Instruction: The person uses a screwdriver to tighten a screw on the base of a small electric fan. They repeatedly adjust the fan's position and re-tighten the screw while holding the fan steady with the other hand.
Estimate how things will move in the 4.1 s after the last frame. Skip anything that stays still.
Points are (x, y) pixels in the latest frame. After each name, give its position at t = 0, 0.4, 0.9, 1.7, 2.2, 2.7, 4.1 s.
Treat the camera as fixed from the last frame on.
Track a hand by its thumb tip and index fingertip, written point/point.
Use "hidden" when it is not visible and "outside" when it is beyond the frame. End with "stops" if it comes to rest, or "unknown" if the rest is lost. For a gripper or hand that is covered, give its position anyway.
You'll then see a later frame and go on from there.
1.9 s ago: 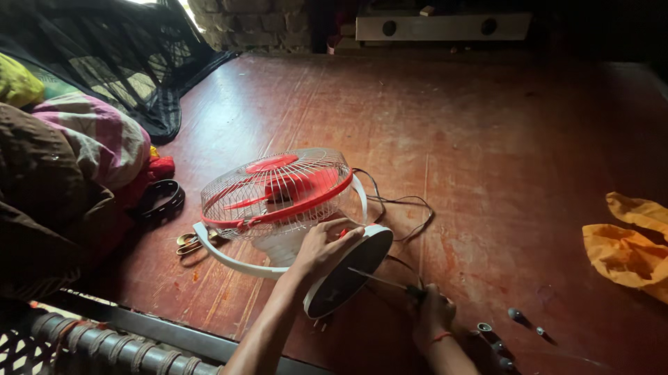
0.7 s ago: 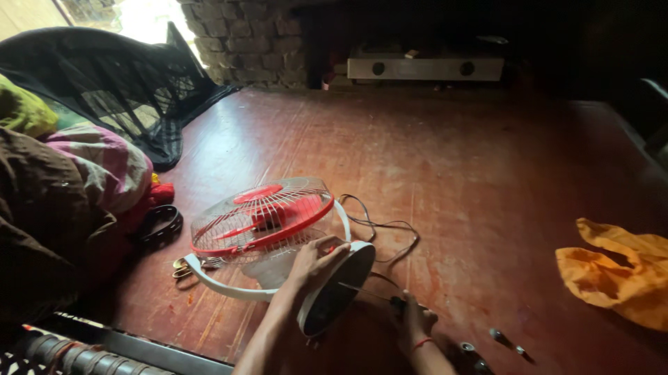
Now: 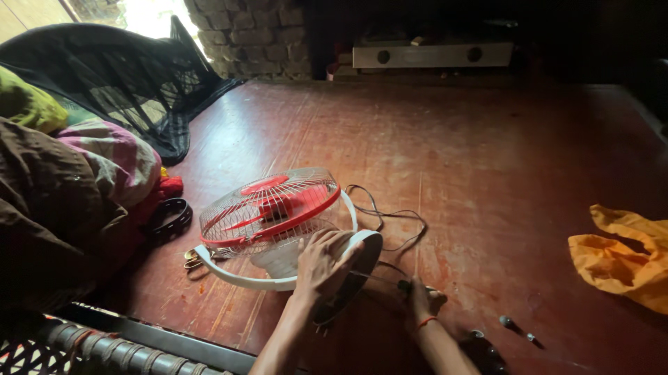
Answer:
red and white electric fan: (284, 235) (277, 231) (279, 231) (308, 234) (303, 230) (309, 230) (317, 253)
green-handled screwdriver: (397, 283) (390, 277) (393, 275) (408, 319) (403, 312) (417, 308) (491, 324)
round black base plate: (355, 275) (356, 269) (360, 254) (367, 287) (364, 285) (375, 289) (435, 317)
left hand: (359, 247)/(352, 234) (358, 247)/(350, 235) (369, 249)/(355, 230) (377, 283)/(372, 259) (381, 262)/(368, 251) (380, 263)/(377, 260) (412, 335)/(421, 300)
right hand: (412, 275)/(409, 282) (404, 265)/(406, 274) (404, 265)/(402, 274) (426, 313)/(418, 314) (422, 317)/(416, 319) (438, 292)/(435, 294) (521, 308)/(547, 323)

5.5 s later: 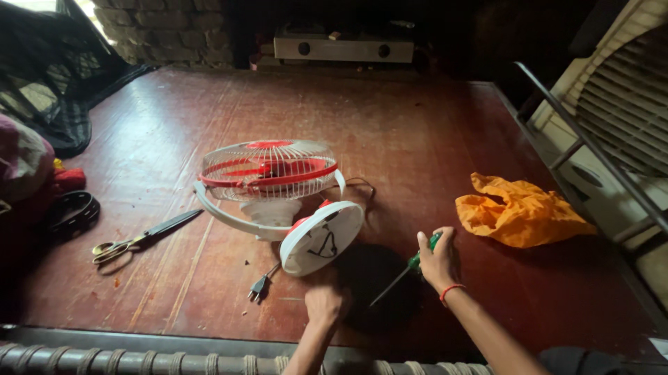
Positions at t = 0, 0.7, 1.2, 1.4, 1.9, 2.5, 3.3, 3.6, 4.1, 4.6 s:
green-handled screwdriver: (408, 269) (373, 253) (364, 231) (363, 230) (364, 224) (334, 250) (383, 274) (384, 274) (380, 273) (379, 272)
left hand: (346, 286)/(334, 275) (302, 228)/(307, 221) (299, 230)/(306, 219) (297, 232)/(304, 219) (297, 234)/(303, 219) (300, 237)/(300, 224) (296, 233)/(298, 225) (295, 232)/(294, 227) stops
right hand: (417, 232)/(436, 231) (362, 251)/(373, 234) (353, 231)/(365, 213) (351, 228)/(361, 211) (352, 222)/(362, 206) (323, 252)/(325, 238) (339, 289)/(321, 272) (344, 286)/(328, 265) (349, 288)/(333, 273) (349, 290)/(332, 272)

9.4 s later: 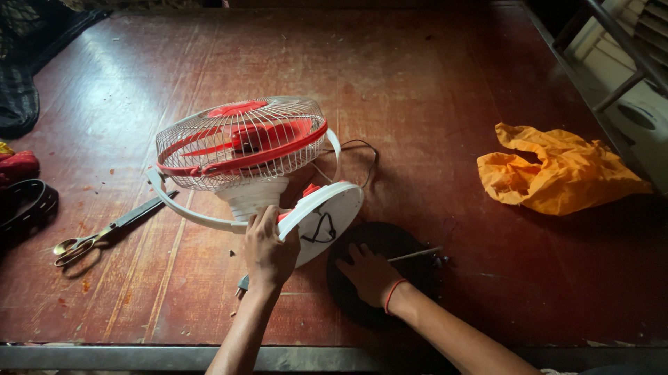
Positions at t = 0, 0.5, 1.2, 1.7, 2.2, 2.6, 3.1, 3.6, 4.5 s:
green-handled screwdriver: (389, 260) (384, 265) (377, 271) stops
small round rubber foot with screw: hidden hidden (428, 248) (355, 211) (351, 211) (354, 210) (360, 199) (369, 203) (349, 201)
right hand: (359, 283)/(338, 262) (373, 261)/(369, 246) (434, 238)/(426, 237) (369, 216)/(355, 204) (361, 217)/(348, 200) (358, 208)/(353, 209) (366, 193)/(358, 199) (372, 188)/(355, 208) (354, 211)/(342, 195)

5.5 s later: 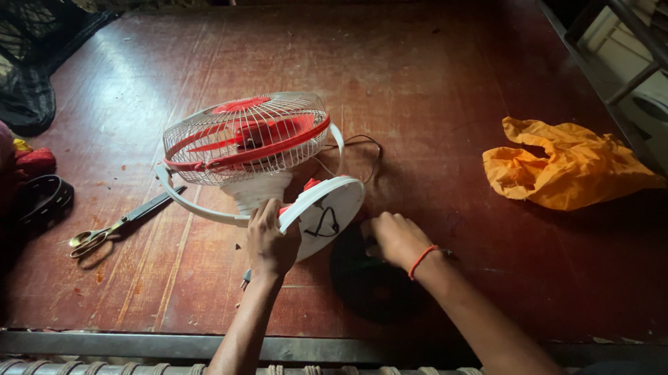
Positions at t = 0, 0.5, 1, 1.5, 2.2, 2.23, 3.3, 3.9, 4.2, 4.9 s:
small dark rubber foot with screw: hidden hidden hidden hidden (378, 213) (376, 212) (363, 190) (366, 183) (369, 182) (359, 184)
left hand: (292, 213)/(286, 209) (290, 215)/(285, 209) (296, 219)/(281, 212) (300, 219)/(282, 207) (346, 197)/(323, 174) (346, 196)/(323, 175) (346, 183)/(326, 185) (345, 186)/(325, 185) stops
right hand: (372, 252)/(369, 235) (435, 225)/(427, 220) (445, 257)/(453, 255) (440, 259)/(444, 255) (371, 229)/(371, 219) (369, 223)/(366, 215) (366, 192)/(355, 184) (376, 187)/(366, 172) (373, 190)/(369, 172) (369, 189)/(365, 170)

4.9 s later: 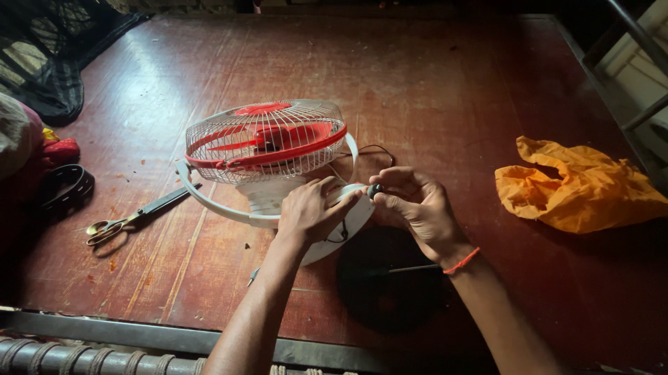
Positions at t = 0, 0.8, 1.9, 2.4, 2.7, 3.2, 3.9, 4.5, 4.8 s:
small dark rubber foot with screw: (375, 191) (373, 192) (374, 193) (377, 194) (372, 192) (382, 198) (406, 241) hidden hidden
right hand: (384, 197)/(381, 178) (381, 201)/(377, 187) (386, 189)/(379, 185) (389, 183)/(376, 188) (386, 193)/(374, 185) (385, 195)/(378, 189) (410, 246)/(404, 238) (454, 283)/(461, 277) (449, 280)/(458, 275)

